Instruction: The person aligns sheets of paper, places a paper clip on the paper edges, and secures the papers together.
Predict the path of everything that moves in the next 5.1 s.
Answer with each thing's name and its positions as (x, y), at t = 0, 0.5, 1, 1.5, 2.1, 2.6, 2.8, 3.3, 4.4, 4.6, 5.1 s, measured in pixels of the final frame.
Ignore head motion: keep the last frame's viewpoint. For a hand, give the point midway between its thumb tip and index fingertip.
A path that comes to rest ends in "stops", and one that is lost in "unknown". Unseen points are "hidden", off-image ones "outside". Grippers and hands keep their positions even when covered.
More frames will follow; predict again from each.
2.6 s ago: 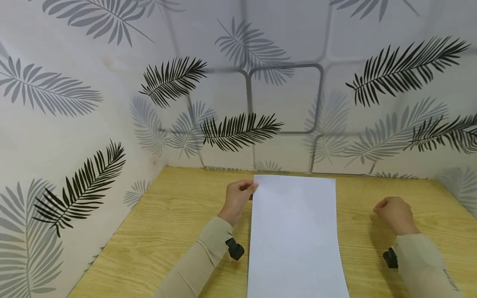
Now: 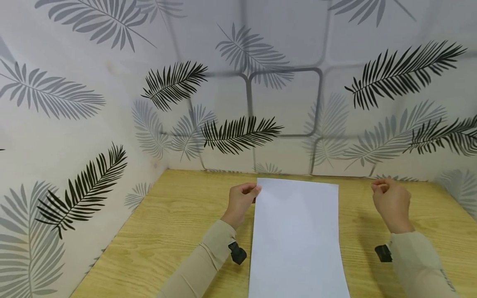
stack of white paper sheets: (297, 239) (297, 240) (298, 241) (299, 241) (300, 241) (300, 242) (300, 242) (302, 243) stops
small paper clip: hidden (369, 178) (358, 175) (348, 172) (335, 170) (328, 171) (324, 171) (310, 173) (294, 175) (290, 176) (285, 178)
left hand: (260, 184) (261, 184) (261, 185) (262, 185) (263, 185) (264, 185) (264, 185) (266, 185) (269, 186) stops
right hand: (364, 181) (362, 177) (352, 173) (342, 170) (331, 168) (323, 168) (319, 168) (309, 171) (293, 175) (291, 175) (286, 177)

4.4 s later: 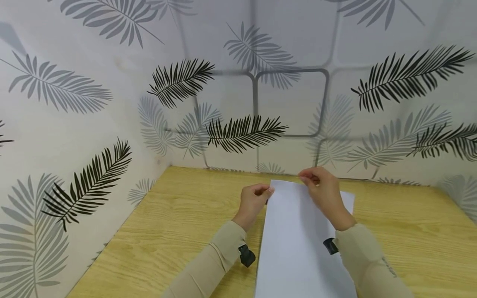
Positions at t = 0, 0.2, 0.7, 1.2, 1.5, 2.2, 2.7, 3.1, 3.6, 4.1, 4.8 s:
small paper clip: (297, 175) (293, 176) (288, 178) (287, 179) (287, 180) (284, 180) (281, 183) (280, 184) stops
right hand: (297, 175) (294, 175) (290, 177) (288, 177) (287, 177) (284, 177) (282, 179) (282, 180) (280, 182) (280, 184) (285, 181)

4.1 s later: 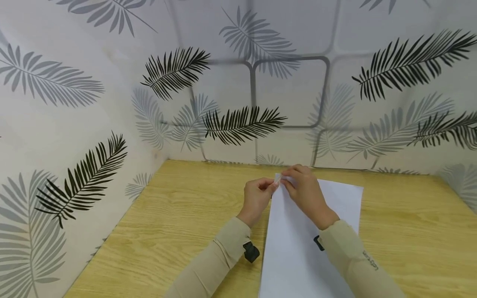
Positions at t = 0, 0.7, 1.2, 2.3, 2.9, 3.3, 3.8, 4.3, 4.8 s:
stack of white paper sheets: (311, 238) (307, 237) (306, 234) (300, 231) (298, 225) (305, 216) (302, 207) (297, 211) (295, 216)
small paper clip: (279, 178) (276, 177) (272, 175) (258, 169) (257, 164) (267, 154) (266, 150) (266, 157) (267, 166)
left hand: (277, 180) (274, 179) (270, 177) (257, 170) (259, 171) (266, 187) (263, 193) (262, 193) (261, 198)
right hand: (280, 176) (284, 173) (334, 167) (324, 216) (325, 215) (331, 208) (326, 198) (321, 204) (321, 208)

